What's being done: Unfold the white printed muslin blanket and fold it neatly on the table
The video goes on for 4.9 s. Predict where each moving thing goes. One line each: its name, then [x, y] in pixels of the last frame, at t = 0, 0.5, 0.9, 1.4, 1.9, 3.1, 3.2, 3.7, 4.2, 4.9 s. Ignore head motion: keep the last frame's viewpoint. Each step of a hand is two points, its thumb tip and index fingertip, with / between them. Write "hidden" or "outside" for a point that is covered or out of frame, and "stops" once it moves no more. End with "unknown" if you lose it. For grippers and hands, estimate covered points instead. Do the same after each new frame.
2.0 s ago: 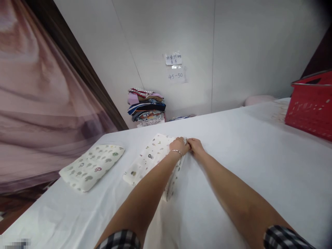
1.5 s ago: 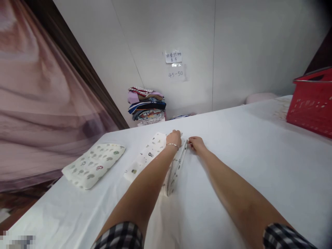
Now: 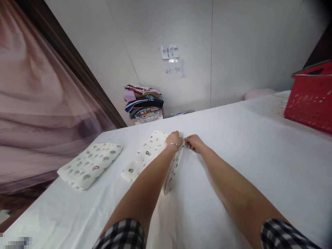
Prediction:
white printed muslin blanket: [153, 157] [153, 156] [152, 156] [152, 156] [153, 156] [161, 161] [162, 162] [152, 158] [158, 160] [154, 165]
left hand: [180, 138]/[179, 136] [177, 136]/[177, 135] [177, 137]/[176, 135] [176, 135]/[174, 133] [180, 137]/[178, 134] [171, 137]/[170, 131] [173, 138]/[173, 133] [181, 143]/[179, 137] [136, 160]/[131, 156] [127, 158]/[120, 156]
right hand: [184, 141]/[185, 142] [183, 139]/[182, 138] [182, 141]/[181, 136] [179, 140]/[181, 134] [183, 140]/[183, 131] [184, 143]/[182, 141] [184, 141]/[182, 139] [179, 132]/[179, 138] [182, 139]/[180, 138] [183, 158]/[184, 153]

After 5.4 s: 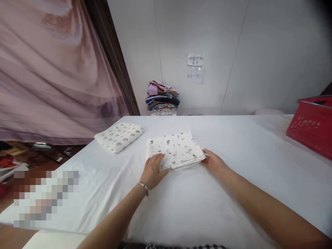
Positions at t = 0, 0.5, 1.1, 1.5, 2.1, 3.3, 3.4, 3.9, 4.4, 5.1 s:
white printed muslin blanket: [175, 150] [175, 152] [179, 151] [177, 153] [179, 152] [179, 151] [179, 151] [189, 157] [182, 154] [179, 155]
left hand: [166, 166]/[163, 154] [160, 167]/[162, 160] [166, 168]/[170, 158] [192, 162]/[196, 153] [197, 160]/[196, 152] [192, 151]/[191, 148] [191, 149]/[190, 147] [186, 147]/[188, 142] [194, 160]/[199, 157] [152, 159]/[147, 156]
right hand: [204, 151]/[201, 151] [200, 160]/[201, 149] [205, 156]/[203, 153] [205, 157]/[200, 154] [205, 157]/[200, 152] [205, 157]/[203, 149] [204, 157]/[202, 152] [202, 160]/[200, 153] [204, 155]/[202, 151] [201, 159]/[203, 151]

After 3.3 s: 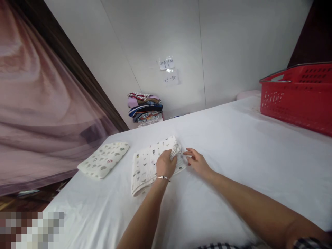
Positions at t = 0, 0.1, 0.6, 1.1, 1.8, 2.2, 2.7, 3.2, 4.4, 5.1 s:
white printed muslin blanket: [155, 163] [153, 163] [165, 165] [158, 165] [160, 165] [156, 172] stops
left hand: [174, 157]/[173, 154] [172, 155]/[172, 153] [166, 154]/[167, 149] [178, 165]/[182, 160] [138, 176]/[133, 174] [133, 179]/[130, 175] [145, 160]/[141, 156] stops
right hand: [187, 159]/[185, 151] [187, 159]/[185, 154] [186, 163]/[184, 156] [186, 157]/[185, 154] [184, 163]/[186, 152] [180, 174]/[183, 158] [176, 167]/[185, 153] [171, 151]/[183, 144] [167, 146]/[169, 139] [158, 172]/[164, 157]

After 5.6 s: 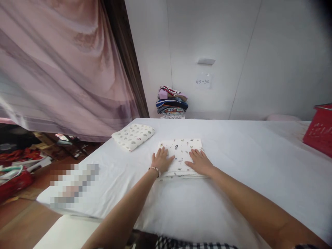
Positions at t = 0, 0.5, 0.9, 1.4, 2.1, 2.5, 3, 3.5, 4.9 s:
white printed muslin blanket: [181, 158] [181, 158] [181, 158] [179, 159] [181, 158] [187, 154] [198, 155] stops
right hand: [187, 160]/[190, 152] [190, 158]/[195, 149] [189, 160]/[193, 153] [183, 161]/[187, 153] [178, 153]/[180, 147] [185, 157]/[183, 147] [208, 157]/[207, 147] [204, 140]/[205, 135] [190, 142]/[190, 137]

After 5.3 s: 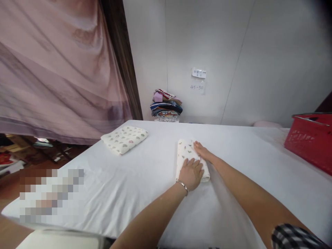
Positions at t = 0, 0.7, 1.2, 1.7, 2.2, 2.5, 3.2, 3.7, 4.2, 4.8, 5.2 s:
white printed muslin blanket: [191, 158] [188, 156] [186, 158] [186, 158] [186, 162] [187, 161] [196, 155] [198, 154] [199, 168] [203, 167] [206, 178]
left hand: [203, 170]/[204, 165] [180, 152]/[173, 150] [189, 168]/[190, 158] [181, 156]/[177, 150] [177, 151]/[182, 155] [178, 157]/[183, 157] [187, 152]/[189, 150] [190, 157]/[181, 148] [176, 165]/[180, 166] [186, 170]/[181, 158] [185, 175]/[180, 167]
right hand: [194, 146]/[194, 143] [197, 157]/[194, 155] [190, 165]/[190, 152] [200, 155]/[201, 152] [193, 152]/[188, 155] [195, 153]/[188, 155] [221, 165]/[205, 163] [212, 161]/[204, 156] [214, 163]/[211, 157] [217, 164]/[216, 159] [220, 168]/[219, 162]

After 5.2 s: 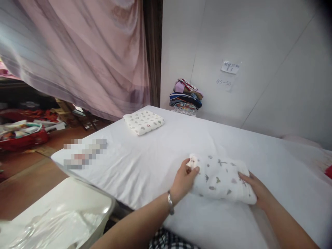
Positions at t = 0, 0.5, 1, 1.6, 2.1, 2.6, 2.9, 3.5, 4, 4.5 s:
white printed muslin blanket: [222, 179] [221, 177] [220, 175] [229, 145] [207, 161] [207, 163] [211, 164] [211, 163] [213, 165] [214, 165]
left hand: [198, 170]/[193, 161] [196, 162]/[194, 162] [195, 155]/[192, 156] [192, 144]/[193, 121] [174, 166]/[185, 156] [186, 157]/[187, 154] [186, 152]/[186, 154] [196, 167]/[196, 155] [194, 163]/[195, 163] [193, 161]/[195, 161]
right hand: [237, 174]/[235, 167] [236, 176]/[233, 169] [234, 173]/[231, 167] [240, 159]/[245, 139] [231, 176]/[223, 164] [221, 164]/[217, 158] [224, 162]/[220, 159] [226, 167]/[221, 165] [227, 176]/[222, 173] [224, 176]/[220, 172]

